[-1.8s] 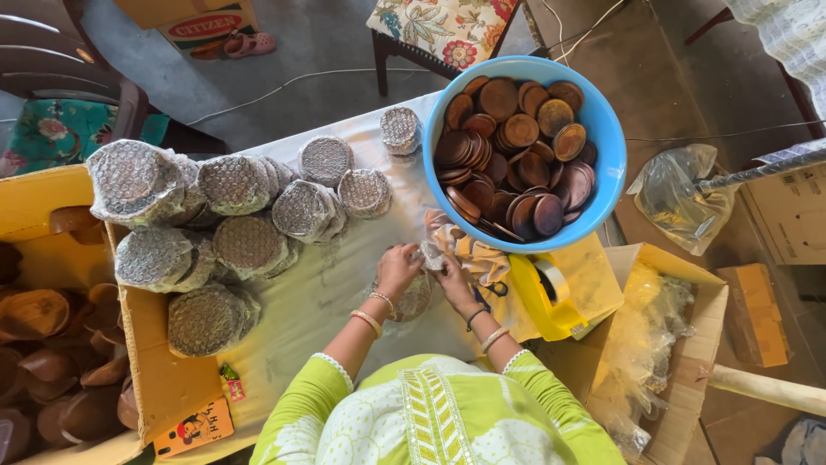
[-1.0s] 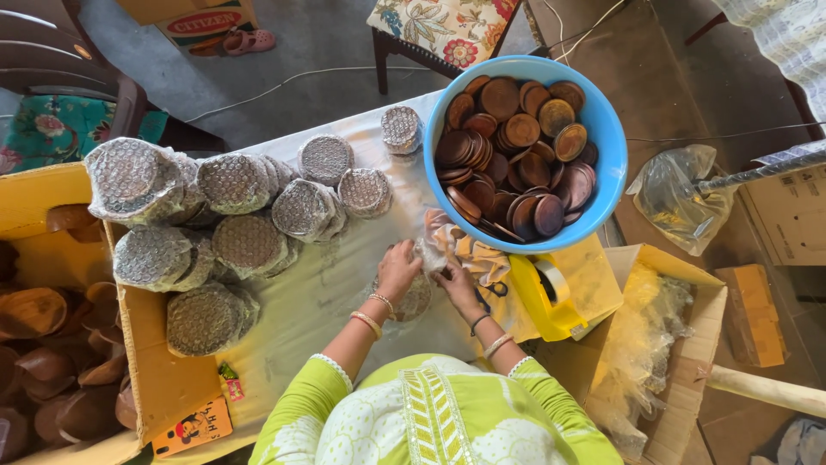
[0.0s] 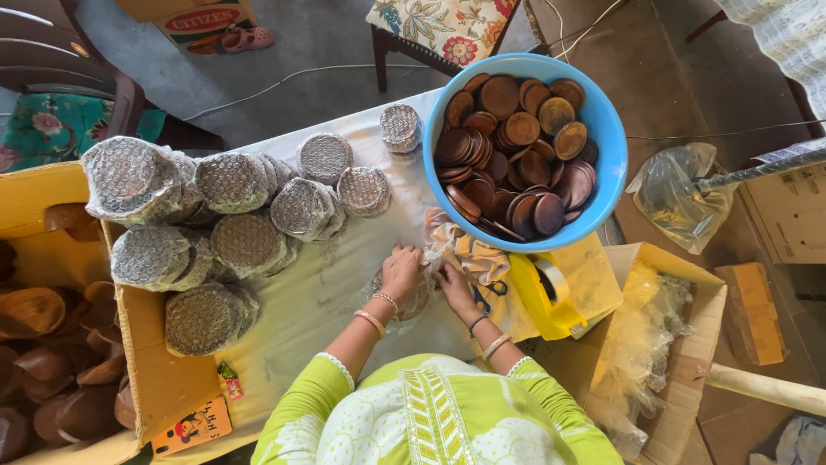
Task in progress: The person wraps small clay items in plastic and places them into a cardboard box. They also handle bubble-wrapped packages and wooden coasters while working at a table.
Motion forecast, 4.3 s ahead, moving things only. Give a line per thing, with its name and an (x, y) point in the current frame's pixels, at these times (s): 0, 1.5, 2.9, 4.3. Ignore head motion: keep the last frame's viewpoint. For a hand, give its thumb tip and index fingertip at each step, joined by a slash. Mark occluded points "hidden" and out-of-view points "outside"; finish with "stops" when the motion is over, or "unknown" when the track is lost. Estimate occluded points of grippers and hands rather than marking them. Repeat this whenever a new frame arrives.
left hand: (419, 267)/(417, 263) (420, 273)/(425, 262) (416, 251)/(411, 244) (405, 255)/(401, 252)
right hand: (434, 273)/(434, 269) (430, 269)/(434, 261) (424, 263)/(433, 252) (429, 247)/(430, 246)

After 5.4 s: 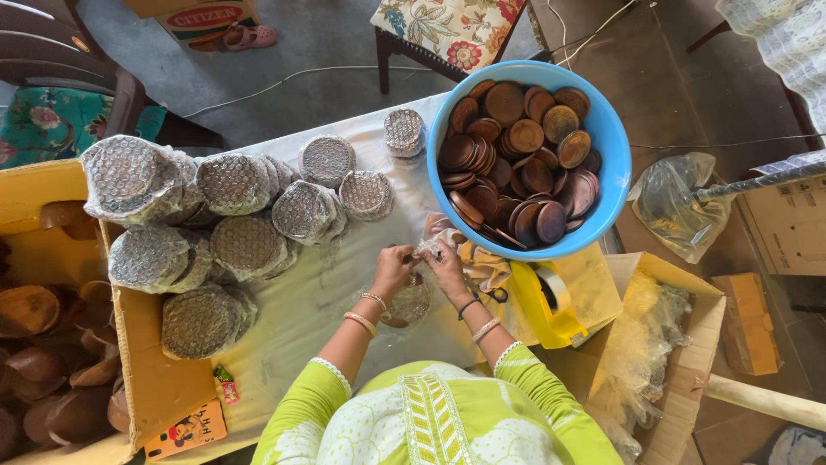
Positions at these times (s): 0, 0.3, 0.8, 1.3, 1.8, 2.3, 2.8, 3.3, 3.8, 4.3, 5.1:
left hand: (419, 258)/(412, 255) (419, 259)/(413, 255) (415, 256)/(414, 249) (411, 255)/(414, 249) (411, 253)/(413, 249) (409, 252)/(410, 245) (408, 254)/(409, 246) (410, 291)/(406, 280) (408, 301)/(410, 282) stops
right hand: (419, 251)/(426, 248) (422, 251)/(426, 250) (426, 244)/(430, 241) (425, 252)/(433, 253) (422, 258)/(422, 253) (416, 261)/(428, 246) (417, 260)/(415, 247) (425, 268)/(428, 257) (425, 271)/(431, 255) (430, 264)/(436, 245) (436, 266)/(446, 252)

